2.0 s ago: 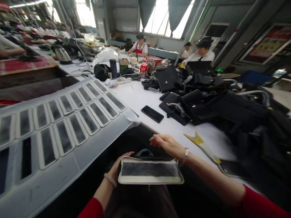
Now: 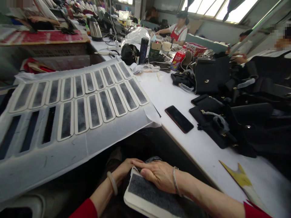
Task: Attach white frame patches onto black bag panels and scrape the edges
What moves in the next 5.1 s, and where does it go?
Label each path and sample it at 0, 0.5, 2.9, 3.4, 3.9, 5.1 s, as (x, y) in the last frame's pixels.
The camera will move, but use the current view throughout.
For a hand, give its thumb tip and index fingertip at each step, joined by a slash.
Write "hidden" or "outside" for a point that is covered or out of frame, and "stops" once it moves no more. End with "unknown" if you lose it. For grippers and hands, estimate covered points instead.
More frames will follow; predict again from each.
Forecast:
black handbag with white frame patch: (157, 197) (167, 198) (159, 193) (174, 210) (173, 213) (168, 197)
left hand: (142, 166)/(145, 167) (149, 175)/(148, 178) outside outside outside (166, 216)/outside
right hand: (141, 172)/(133, 163) (169, 183)/(158, 169) outside unknown

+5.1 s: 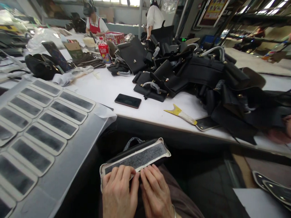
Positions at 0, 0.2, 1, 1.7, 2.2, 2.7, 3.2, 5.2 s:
black handbag with white frame patch: (134, 160) (135, 160) (138, 161) (137, 160) (136, 161) (138, 160) (137, 159) (149, 154)
left hand: (135, 173)/(135, 177) (129, 177)/(128, 179) (97, 188)/(107, 174) (120, 192)/(121, 177) (93, 177)/(103, 163) (101, 172)/(106, 160) (96, 171)/(107, 160) (162, 163)/(177, 146)
right hand: (149, 187)/(141, 173) (142, 190)/(134, 177) (125, 199)/(116, 188) (124, 197)/(114, 189) (122, 198)/(112, 190) (122, 187)/(114, 186) (123, 194)/(114, 187) (168, 140)/(166, 145)

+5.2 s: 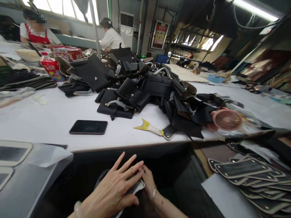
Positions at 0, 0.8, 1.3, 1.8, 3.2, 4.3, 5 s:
black handbag with white frame patch: (119, 197) (112, 205) (114, 200) (112, 207) (115, 197) (113, 196) (107, 212)
yellow notched scraper: (150, 128) (166, 155) (162, 166) (158, 176) (151, 202) (140, 202) (145, 214)
left hand: (135, 205)/(147, 173) (143, 177)/(143, 180) (143, 177)/(144, 182) (142, 178)/(144, 182) (141, 176)/(141, 175) (139, 176)/(141, 171) (142, 172)/(142, 173)
right hand: (141, 165)/(140, 170) (157, 156)/(154, 156) unknown

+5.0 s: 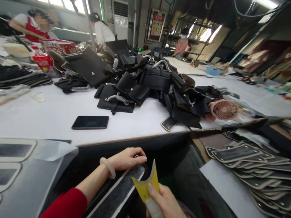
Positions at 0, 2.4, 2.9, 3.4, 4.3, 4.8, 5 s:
black handbag with white frame patch: (116, 195) (123, 189) (124, 191) (124, 186) (127, 179) (127, 182) (128, 182)
yellow notched scraper: (151, 195) hidden (144, 147) (149, 151) (143, 149) (145, 152) (145, 153)
left hand: (146, 160)/(145, 161) (136, 158)/(142, 158) (136, 158)/(139, 161) (133, 158)/(129, 146) (134, 157)/(136, 159) stops

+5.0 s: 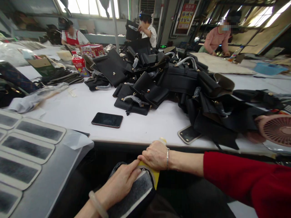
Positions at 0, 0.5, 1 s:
black handbag with white frame patch: (131, 194) (127, 199) (114, 214)
yellow notched scraper: (155, 165) (154, 173) (154, 182)
left hand: (141, 168)/(144, 171) (141, 171)/(143, 177) (140, 167)/(145, 177)
right hand: (138, 157)/(148, 158) (140, 160)/(149, 165) (141, 166)/(149, 173)

